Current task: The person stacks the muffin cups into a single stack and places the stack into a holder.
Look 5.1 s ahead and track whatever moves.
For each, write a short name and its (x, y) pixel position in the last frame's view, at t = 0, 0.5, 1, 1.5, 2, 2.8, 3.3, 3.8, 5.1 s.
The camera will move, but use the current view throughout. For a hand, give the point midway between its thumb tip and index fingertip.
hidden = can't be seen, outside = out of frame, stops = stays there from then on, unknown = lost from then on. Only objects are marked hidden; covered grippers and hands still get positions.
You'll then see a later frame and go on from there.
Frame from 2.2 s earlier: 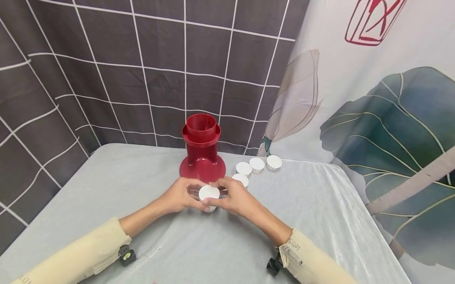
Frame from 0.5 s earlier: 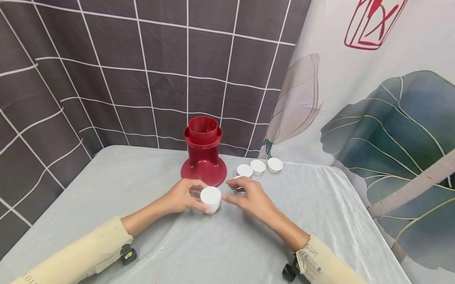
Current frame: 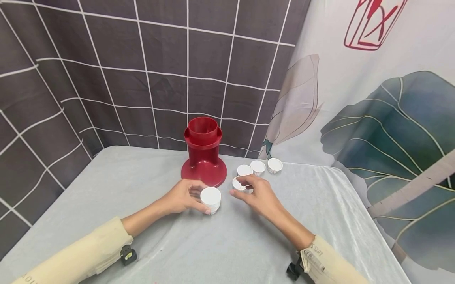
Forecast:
white paper muffin cup: (240, 184) (240, 184) (241, 184) (241, 184) (239, 184) (235, 185) (229, 183) (226, 177) (212, 187)
right hand: (236, 187) (243, 183) (244, 185) (241, 186) (240, 185) (235, 185) (228, 182) (224, 176) (210, 188)

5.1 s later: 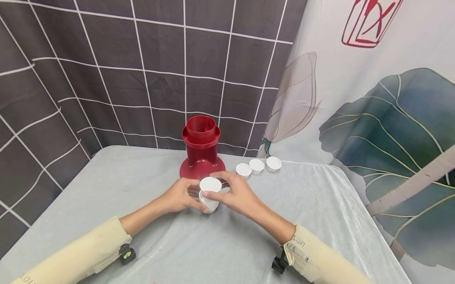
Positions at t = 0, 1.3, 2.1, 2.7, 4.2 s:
white paper muffin cup: (210, 186) (209, 194) stops
right hand: (209, 187) (208, 196) (208, 198) (208, 197) (224, 188)

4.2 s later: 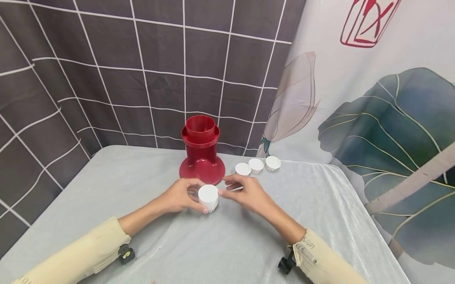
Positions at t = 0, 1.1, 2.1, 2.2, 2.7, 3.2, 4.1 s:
right hand: (224, 187) (238, 180) (247, 172) (246, 172) (246, 170) (243, 173) (240, 171)

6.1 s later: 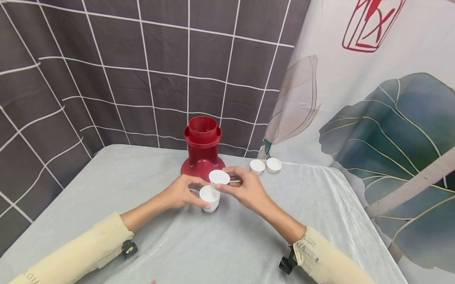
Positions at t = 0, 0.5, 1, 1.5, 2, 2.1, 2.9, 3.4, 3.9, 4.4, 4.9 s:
white paper muffin cup: (219, 179) (213, 185) (212, 188) (211, 191) stops
right hand: (221, 180) (215, 185) (214, 189) (212, 193) stops

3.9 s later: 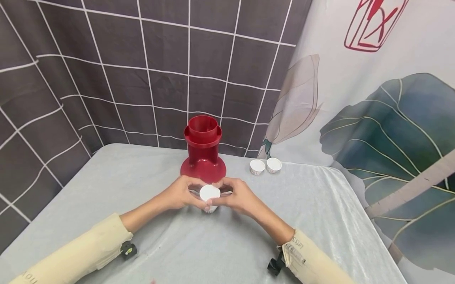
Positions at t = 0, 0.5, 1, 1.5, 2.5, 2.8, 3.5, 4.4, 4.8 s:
right hand: (213, 198) (212, 196) (215, 196) (228, 188) (251, 174) (257, 171) (268, 166) (279, 160) (277, 162)

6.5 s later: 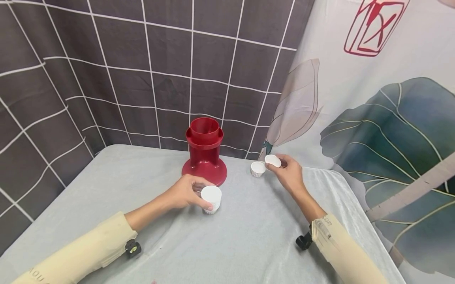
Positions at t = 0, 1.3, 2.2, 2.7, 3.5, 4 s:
white paper muffin cup: (273, 162) (244, 168) (225, 178) (214, 187) (211, 193) (211, 194)
right hand: (276, 160) (245, 167) (225, 177) (213, 187) (211, 194) (212, 196)

